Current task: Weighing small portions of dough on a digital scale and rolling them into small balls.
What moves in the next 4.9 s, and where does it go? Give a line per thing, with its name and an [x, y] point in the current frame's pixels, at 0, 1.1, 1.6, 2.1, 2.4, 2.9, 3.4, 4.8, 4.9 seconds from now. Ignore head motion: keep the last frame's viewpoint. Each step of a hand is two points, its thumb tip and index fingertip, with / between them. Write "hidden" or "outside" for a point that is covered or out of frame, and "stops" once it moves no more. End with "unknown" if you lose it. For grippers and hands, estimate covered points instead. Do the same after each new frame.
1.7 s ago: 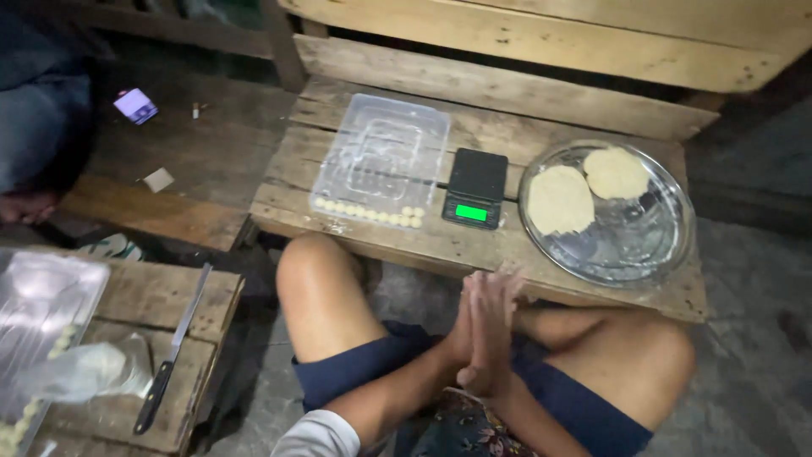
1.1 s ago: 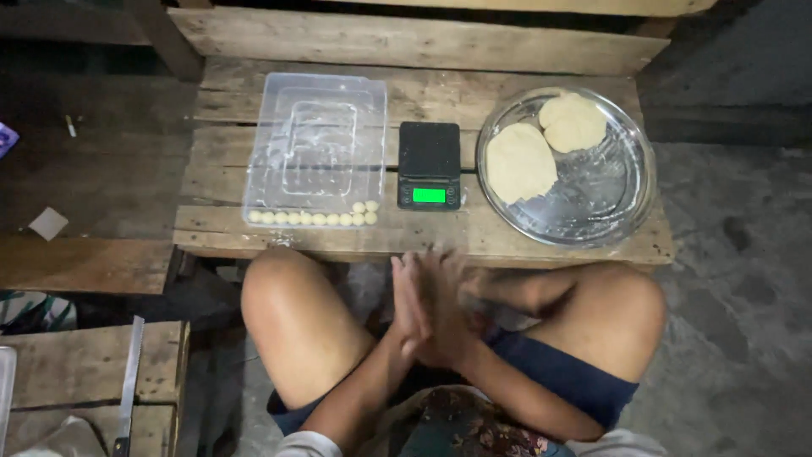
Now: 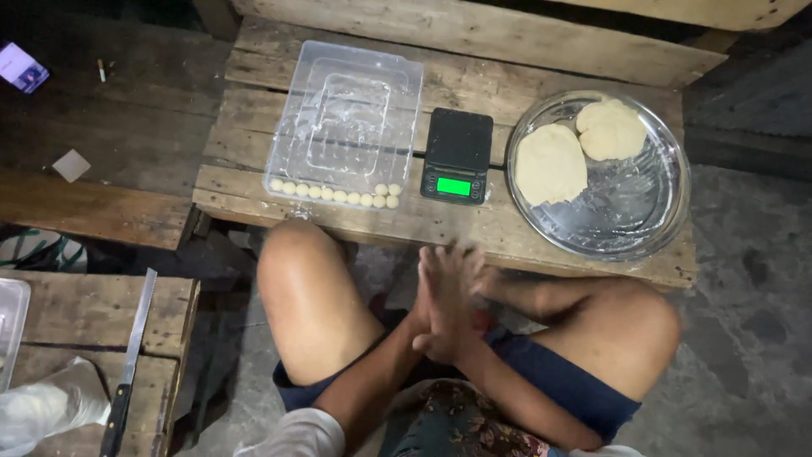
left hand: [447, 279]/[449, 248] [432, 248]/[468, 244] [453, 252]/[482, 249] [440, 283]/[467, 266] [452, 256]/[482, 249] [472, 284]/[493, 271] [456, 271]/[478, 273] [487, 278]/[493, 260] [469, 286]/[471, 255]
right hand: [418, 347]/[429, 256] [435, 333]/[451, 256] [452, 290]/[473, 242] [450, 312]/[476, 252] [459, 309]/[481, 244] [447, 323]/[460, 264] [461, 300]/[492, 247] [472, 301]/[497, 247] [461, 312]/[480, 258]

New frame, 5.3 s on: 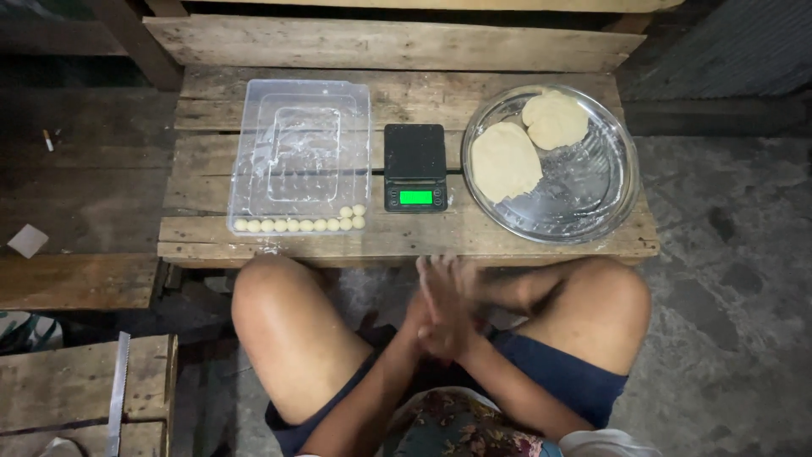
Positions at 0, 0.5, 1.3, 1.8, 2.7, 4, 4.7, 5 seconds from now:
small round dough ball: hidden hidden [299, 200] [324, 212] hidden [332, 217] stops
left hand: [431, 330]/[448, 284] [452, 289]/[457, 265] [311, 205]/[300, 202] [331, 212]/[324, 210] [337, 212]/[338, 196] [511, 240]/[503, 223] [517, 239]/[504, 219] [518, 238]/[504, 218]
right hand: [445, 284]/[462, 237] [433, 289]/[456, 243] [567, 241]/[577, 238] [551, 235]/[561, 231] [556, 220]/[568, 214] [510, 196]/[510, 194] [523, 206]/[526, 190] [517, 198]/[514, 190]

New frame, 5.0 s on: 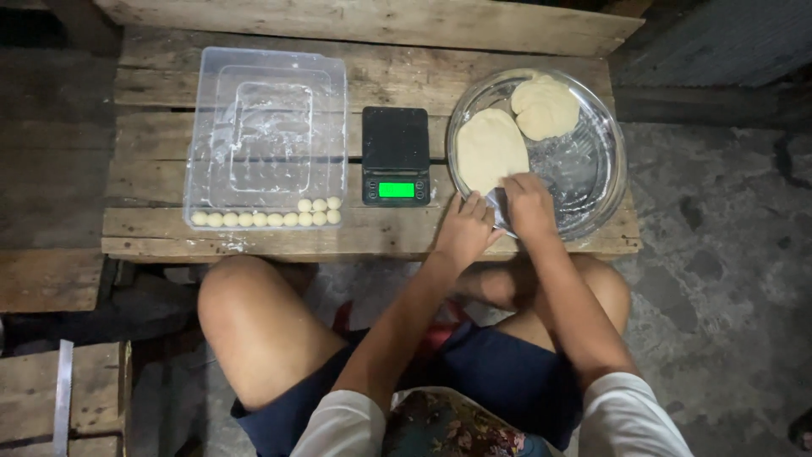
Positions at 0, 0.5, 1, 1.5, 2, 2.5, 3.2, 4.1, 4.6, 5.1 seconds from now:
irregular torn dough piece: hidden [533, 199] [476, 170] [398, 156] stops
left hand: [504, 228]/[490, 207] [504, 228]/[491, 207] [446, 293]/[450, 278] [439, 283]/[440, 271] [438, 290]/[438, 276] [422, 285]/[415, 285] [411, 290]/[410, 279] [409, 286]/[410, 276] [407, 284]/[410, 276] [410, 291]/[411, 278]
right hand: [504, 187]/[502, 179] [537, 198]/[549, 184] [488, 167]/[502, 139] [402, 151]/[401, 124] [446, 143]/[447, 125] [500, 204]/[510, 185] [508, 189]/[515, 187] [515, 188]/[520, 187] [514, 185]/[518, 181] [533, 179]/[548, 168]

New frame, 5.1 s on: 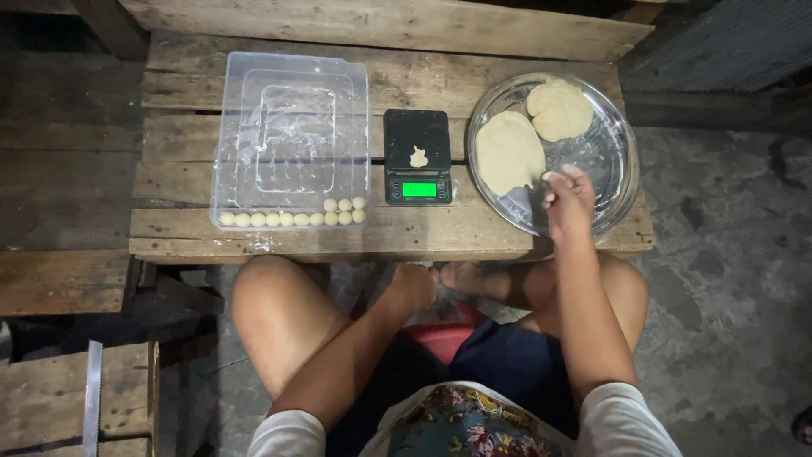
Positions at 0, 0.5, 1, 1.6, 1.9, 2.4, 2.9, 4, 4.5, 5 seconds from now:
tiny pinch of dough: [547, 176] [456, 152] [422, 152] [420, 152] hidden hidden hidden hidden hidden hidden
tiny pinch of dough: hidden hidden hidden hidden hidden hidden hidden [519, 182] [513, 173] [442, 139]
right hand: [552, 177]/[567, 166] [469, 150]/[470, 132] [427, 150]/[431, 131] [422, 158]/[430, 135] [443, 141]/[446, 126] [511, 201]/[519, 195] [513, 199]/[521, 184] [518, 183]/[522, 184] [524, 173]/[514, 178] [441, 146]/[445, 139]

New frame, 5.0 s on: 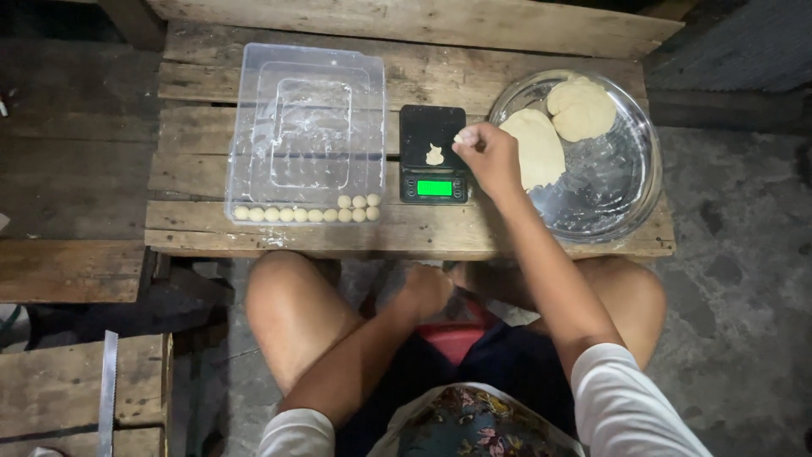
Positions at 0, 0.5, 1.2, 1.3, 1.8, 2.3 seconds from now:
tiny pinch of dough: [458, 138] [437, 151] stops
right hand: [457, 146]/[461, 139] [442, 152]/[453, 137] [461, 140]/[466, 130] [479, 142]/[483, 135] [538, 201]/[550, 189] [526, 207]/[536, 190]

